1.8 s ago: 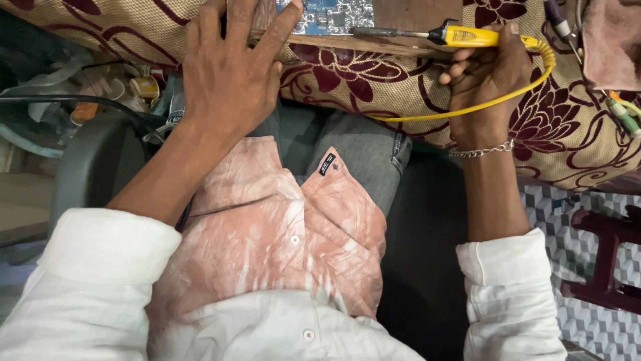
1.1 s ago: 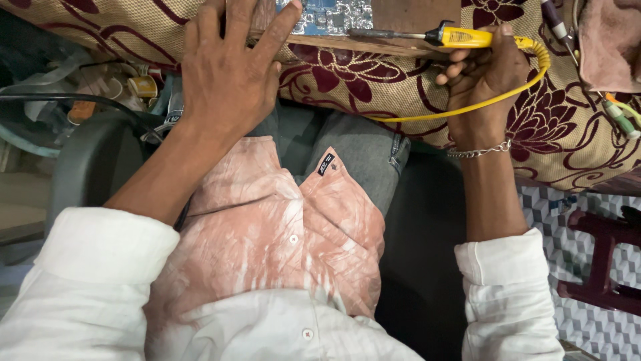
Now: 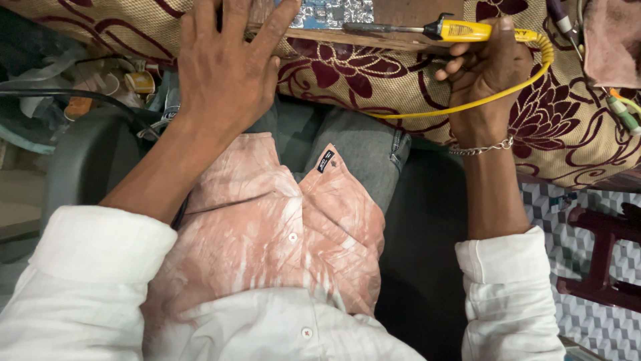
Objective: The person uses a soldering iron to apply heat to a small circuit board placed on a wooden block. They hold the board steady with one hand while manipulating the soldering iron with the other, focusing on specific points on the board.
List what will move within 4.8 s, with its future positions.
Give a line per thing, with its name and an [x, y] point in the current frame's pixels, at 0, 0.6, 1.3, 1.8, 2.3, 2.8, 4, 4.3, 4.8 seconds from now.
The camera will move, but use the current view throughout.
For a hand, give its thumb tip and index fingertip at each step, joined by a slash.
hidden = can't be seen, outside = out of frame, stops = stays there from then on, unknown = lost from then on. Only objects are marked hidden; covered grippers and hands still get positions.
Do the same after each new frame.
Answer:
right hand: [514, 22]/[475, 33] [508, 22]/[471, 36] [504, 22]/[469, 42] [500, 22]/[465, 41] [496, 24]/[465, 44] [501, 22]/[468, 42] [513, 25]/[482, 36] stops

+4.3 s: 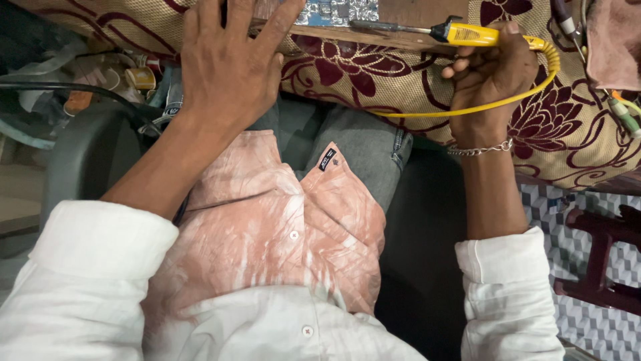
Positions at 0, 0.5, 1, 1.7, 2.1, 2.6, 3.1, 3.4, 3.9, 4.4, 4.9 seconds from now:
yellow soldering iron: [459, 34] [460, 36] [459, 35] [457, 34] [459, 34] [461, 32] [466, 33] stops
left hand: [265, 55]/[289, 4] [267, 53]/[290, 4] [265, 53]/[291, 4] [266, 52]/outside [265, 51]/outside [269, 51]/outside [271, 49]/outside [265, 53]/[294, 3] [268, 53]/[294, 1] [269, 49]/outside [268, 50]/outside
right hand: [519, 26]/[487, 37] [520, 27]/[490, 37] [518, 28]/[489, 37] [516, 25]/[486, 38] [519, 25]/[489, 37] [523, 23]/[491, 39] [529, 21]/[495, 44] [530, 21]/[502, 38] [533, 21]/[502, 38] [535, 20]/[504, 38] [531, 23]/[497, 38]

